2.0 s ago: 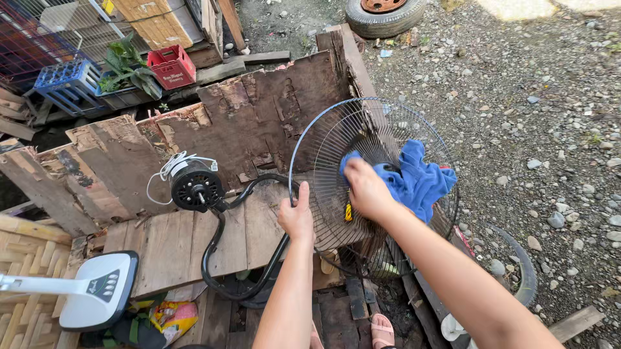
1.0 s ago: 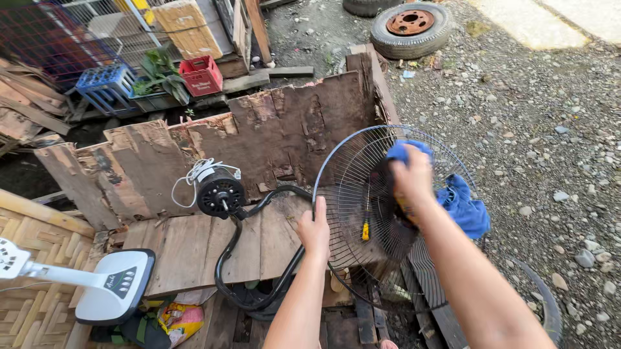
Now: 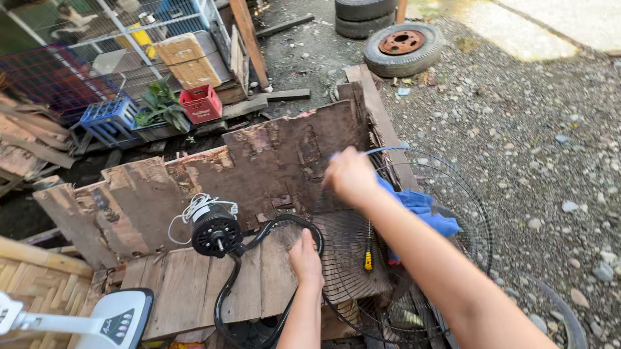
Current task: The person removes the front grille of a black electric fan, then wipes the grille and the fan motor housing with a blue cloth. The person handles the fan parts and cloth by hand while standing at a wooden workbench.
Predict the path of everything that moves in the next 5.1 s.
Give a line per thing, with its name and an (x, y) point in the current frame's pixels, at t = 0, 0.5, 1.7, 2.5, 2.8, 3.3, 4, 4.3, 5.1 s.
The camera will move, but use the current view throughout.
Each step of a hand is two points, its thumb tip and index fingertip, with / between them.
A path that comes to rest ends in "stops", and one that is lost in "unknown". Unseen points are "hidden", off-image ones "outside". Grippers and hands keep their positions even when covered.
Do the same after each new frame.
black wire fan grille: (406, 242) (400, 232) (410, 229) (407, 236) (417, 236) (408, 240) (408, 235) (395, 232) (392, 232)
blue cloth: (419, 211) (416, 213) (431, 236) (405, 244) (429, 228) (397, 240) (409, 225) (374, 240) (368, 215)
left hand: (304, 232)/(315, 245) (300, 234)/(311, 246) (311, 228)/(318, 237) (310, 222)/(321, 232) (317, 224)/(326, 222) (321, 265)/(332, 264) (326, 273)/(331, 263) (298, 232)/(307, 231) (299, 235)/(311, 234)
right hand: (335, 185)/(338, 181) (424, 153)/(420, 148) (379, 224)/(366, 196) (352, 285)/(335, 271) (388, 242)/(383, 228) (332, 266)/(321, 253) (362, 234)/(350, 222) (337, 283)/(337, 278) (359, 226)/(354, 219)

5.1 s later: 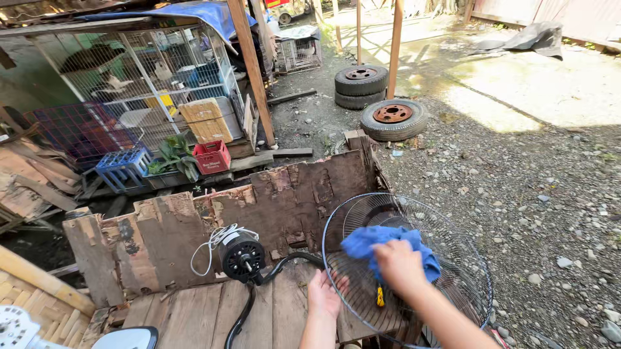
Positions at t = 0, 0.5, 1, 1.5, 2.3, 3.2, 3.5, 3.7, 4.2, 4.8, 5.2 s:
black wire fan grille: (408, 271) (405, 272) (423, 268) (404, 264) (419, 275) (413, 259) (423, 261) (414, 263) (417, 250) (434, 253) (434, 258)
blue cloth: (390, 248) (392, 257) (415, 245) (407, 267) (425, 283) (439, 262) (432, 267) (404, 309) (443, 251) (399, 270) (401, 222)
left hand: (320, 270)/(331, 270) (328, 268)/(333, 272) (370, 326)/(348, 324) (328, 298)/(336, 297) (356, 310)/(363, 306) (343, 299)/(355, 296) (393, 340)/(401, 342) (345, 318)/(359, 320) (341, 289)/(355, 287) (371, 286)/(375, 293) (364, 289)/(384, 300)
right hand: (382, 258)/(376, 252) (355, 294)/(352, 281) (401, 265)/(404, 259) (383, 321)/(374, 303) (402, 326)/(388, 312) (443, 263)/(437, 255) (409, 290)/(411, 265) (408, 345)/(397, 317) (442, 260)/(452, 244) (409, 294)/(402, 269) (406, 229)/(413, 217)

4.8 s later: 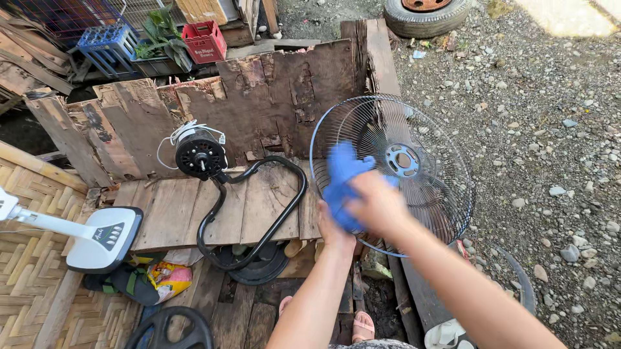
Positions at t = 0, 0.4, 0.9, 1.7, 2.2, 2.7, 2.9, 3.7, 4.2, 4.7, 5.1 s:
black wire fan grille: (395, 170) (391, 174) (391, 167) (394, 165) (395, 170) (391, 169) (390, 169) (385, 165) (447, 101) (389, 48) (356, 164)
blue cloth: (347, 182) (362, 133) (338, 195) (363, 214) (362, 219) (349, 198) (339, 185) (488, 206) (500, 202) (392, 135) (302, 207)
left hand: (322, 195)/(327, 201) (313, 197)/(331, 208) (303, 197)/(317, 198) (317, 198)/(328, 202) (340, 198)/(349, 202) (316, 198)/(330, 192) (316, 202)/(328, 199) (298, 202)/(312, 214) (312, 146)/(330, 159) (383, 143)/(403, 125) (277, 209)/(304, 199)
right hand: (352, 206)/(351, 182) (367, 142)/(377, 129) (347, 226)/(338, 202) (373, 242)/(362, 223) (366, 246)/(356, 228) (339, 221)/(338, 198) (343, 195)/(346, 177) (482, 212)/(501, 201) (544, 193)/(517, 169) (380, 174)/(384, 145) (277, 227)/(295, 208)

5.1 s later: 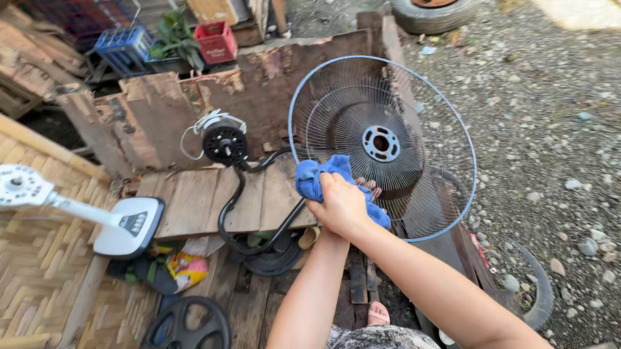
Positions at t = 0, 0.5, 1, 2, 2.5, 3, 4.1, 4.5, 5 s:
black wire fan grille: (381, 145) (396, 159) (411, 161) (416, 161) (414, 162) stops
blue cloth: (332, 184) (347, 188) (394, 153) (338, 144) (464, 103) (359, 150) (475, 175) (394, 119) (452, 211)
left hand: (306, 188)/(331, 179) (318, 190)/(323, 184) (328, 179)/(325, 170) (328, 175)/(327, 164) (327, 169)/(325, 154) (324, 168)/(323, 157) (327, 172)/(324, 158) (323, 178)/(320, 165) (325, 178)/(324, 168)
right hand: (308, 202)/(324, 185) (340, 185)/(356, 167) (385, 185)/(378, 174) (340, 171)/(327, 161) (464, 128)/(473, 108) (355, 175)/(341, 167) (486, 165)/(486, 158) (369, 136)/(369, 116) (468, 230)/(466, 220)

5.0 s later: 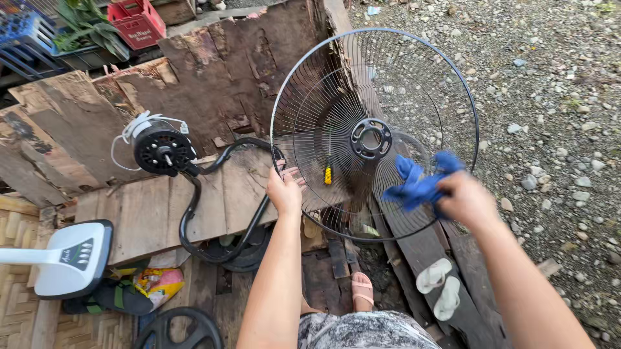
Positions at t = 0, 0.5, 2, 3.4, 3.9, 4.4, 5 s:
black wire fan grille: (373, 136) (378, 137) (198, 167) outside outside outside outside
blue cloth: (421, 184) (416, 193) (296, 212) outside outside outside outside
left hand: (286, 172)/(283, 160) (305, 184)/(304, 174) (137, 282)/(79, 296) outside outside outside outside
right hand: (439, 201)/(435, 191) (447, 188)/(437, 180) (311, 211)/(298, 193) outside outside outside outside

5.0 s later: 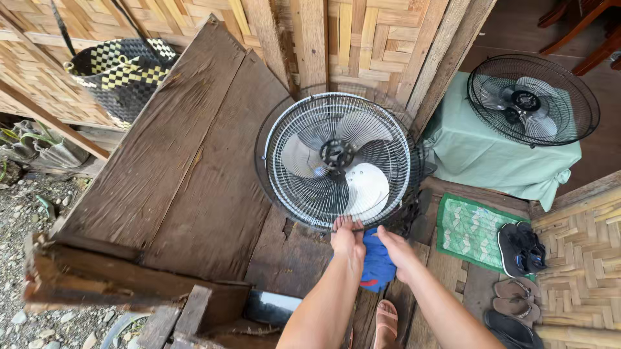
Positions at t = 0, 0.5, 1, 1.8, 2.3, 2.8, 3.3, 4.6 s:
black wire fan grille: (338, 157) (349, 162) (354, 163) (453, 158) (453, 158) (453, 158) hidden hidden
blue cloth: (376, 260) (384, 270) (430, 292) outside outside outside outside hidden
left hand: (346, 219)/(335, 216) (363, 221)/(363, 224) (385, 243)/(373, 241) (432, 231)/(430, 228) (535, 322)/(490, 290) outside outside unknown
right hand: (379, 226)/(370, 235) (388, 232)/(378, 242) (455, 276)/(451, 269) outside outside outside outside unknown

